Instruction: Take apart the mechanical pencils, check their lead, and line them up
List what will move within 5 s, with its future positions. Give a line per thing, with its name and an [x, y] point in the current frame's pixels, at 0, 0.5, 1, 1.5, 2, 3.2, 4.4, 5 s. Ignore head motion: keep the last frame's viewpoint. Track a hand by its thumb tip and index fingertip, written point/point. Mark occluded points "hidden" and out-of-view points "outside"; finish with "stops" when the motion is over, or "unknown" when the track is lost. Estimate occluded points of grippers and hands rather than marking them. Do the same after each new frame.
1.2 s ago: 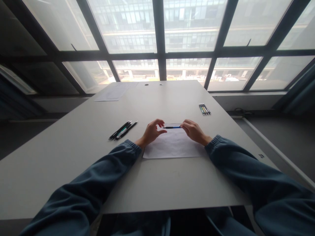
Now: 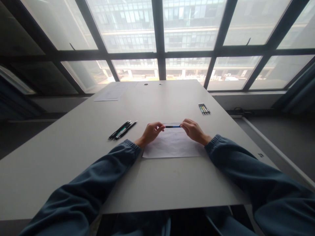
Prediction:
blue mechanical pencil: [175, 127] [175, 127] [174, 126] [175, 127] [175, 127] [176, 123] [191, 126] [186, 119]
left hand: [165, 126]/[164, 130] [166, 128]/[165, 127] [162, 124]/[161, 132] [164, 125]/[162, 133] [166, 126]/[164, 129] [166, 129]/[165, 131] [165, 128]/[165, 132] [166, 133]/[168, 132]
right hand: [181, 126]/[181, 129] [181, 126]/[181, 129] [181, 126]/[181, 129] [181, 126]/[180, 129] [181, 126]/[181, 129] [182, 121]/[179, 120] [198, 111]/[195, 121] [187, 116]/[185, 120]

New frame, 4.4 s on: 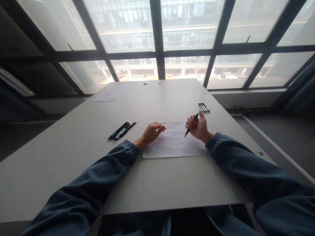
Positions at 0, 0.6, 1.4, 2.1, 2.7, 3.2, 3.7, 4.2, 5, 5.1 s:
blue mechanical pencil: [191, 125] [186, 118] [184, 129] [183, 128] [185, 128] [182, 129] [175, 124] [173, 122] stops
left hand: [165, 127]/[165, 132] [166, 133]/[169, 132] [168, 135]/[170, 130] [168, 134]/[170, 129] [168, 134]/[170, 129] [169, 134]/[170, 131] [165, 127]/[164, 131] [164, 125]/[164, 127] [162, 123]/[161, 120] [163, 123]/[161, 118]
right hand: [198, 110]/[195, 120] [187, 115]/[185, 119] [174, 133]/[179, 134] [176, 133]/[180, 133] [174, 131]/[179, 133] [176, 131]/[175, 130] [186, 116]/[178, 122] [184, 118]/[180, 120] [180, 125]/[178, 125] [181, 123]/[179, 123]

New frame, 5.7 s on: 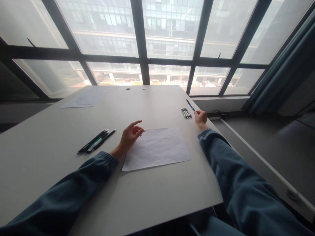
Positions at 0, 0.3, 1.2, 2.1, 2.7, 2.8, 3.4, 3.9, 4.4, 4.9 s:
blue mechanical pencil: [191, 107] [193, 111] [191, 113] [190, 112] [188, 113] stops
left hand: [145, 130]/[142, 121] [144, 129]/[140, 119] [140, 127]/[142, 124] [140, 126]/[143, 126] [141, 129]/[144, 127] [142, 130]/[145, 127] [147, 136]/[151, 135] [148, 137]/[151, 137] [141, 130]/[143, 129] [117, 129]/[116, 129]
right hand: [196, 112]/[195, 113] [196, 115]/[197, 116] [195, 117]/[194, 117] [195, 117]/[194, 118] [188, 113]/[185, 113] [183, 115]/[180, 115] [166, 134]/[162, 135] [166, 137]/[163, 139] stops

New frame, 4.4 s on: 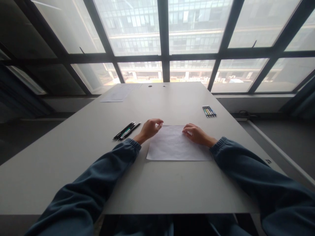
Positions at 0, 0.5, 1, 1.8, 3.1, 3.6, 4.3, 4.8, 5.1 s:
black mechanical pencil: [131, 131] [131, 131] [132, 129] [169, 111] [180, 122] stops
left hand: [161, 124]/[163, 123] [141, 121]/[140, 121] [141, 124]/[140, 123] [158, 108]/[156, 106] [168, 123]/[167, 121] stops
right hand: [185, 133]/[182, 135] [186, 132]/[183, 134] [186, 132]/[183, 133] [185, 125]/[185, 120] [189, 122]/[190, 122] stops

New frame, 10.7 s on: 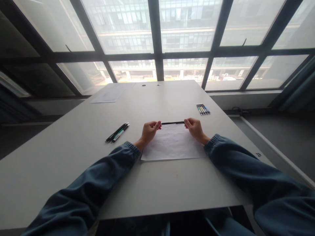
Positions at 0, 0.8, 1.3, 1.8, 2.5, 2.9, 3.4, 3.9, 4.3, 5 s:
left hand: [161, 122]/[161, 128] [161, 122]/[161, 129] [161, 121]/[161, 129] [161, 121]/[160, 130] [160, 121]/[159, 130] [160, 121]/[159, 131] [160, 121]/[159, 131] [160, 121]/[157, 132] [160, 120]/[156, 133] [160, 121]/[160, 128]

